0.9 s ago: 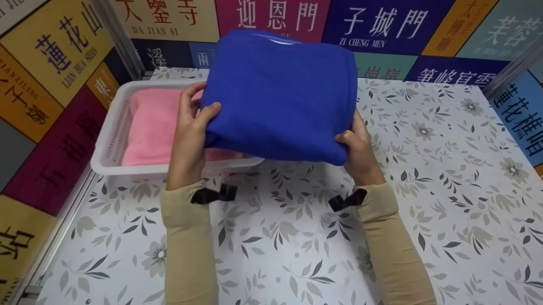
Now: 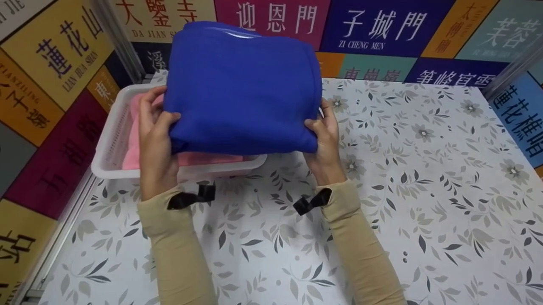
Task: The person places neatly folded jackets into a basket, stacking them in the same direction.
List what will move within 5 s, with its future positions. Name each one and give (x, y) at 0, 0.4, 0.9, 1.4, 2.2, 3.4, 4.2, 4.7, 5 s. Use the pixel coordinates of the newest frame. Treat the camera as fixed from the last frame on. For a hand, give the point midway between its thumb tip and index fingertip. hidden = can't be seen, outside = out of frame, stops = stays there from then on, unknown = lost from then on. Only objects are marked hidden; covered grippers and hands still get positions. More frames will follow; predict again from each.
folded blue jacket: (243, 90) (220, 93) (197, 103) (189, 103) (191, 110) (193, 116) (193, 117) (192, 115) (189, 109)
left hand: (179, 98) (156, 101) (134, 109) (126, 112) (131, 113) (142, 114) (141, 117) (142, 114) (136, 111)
right hand: (313, 106) (292, 111) (269, 124) (261, 123) (255, 125) (255, 129) (254, 128) stops

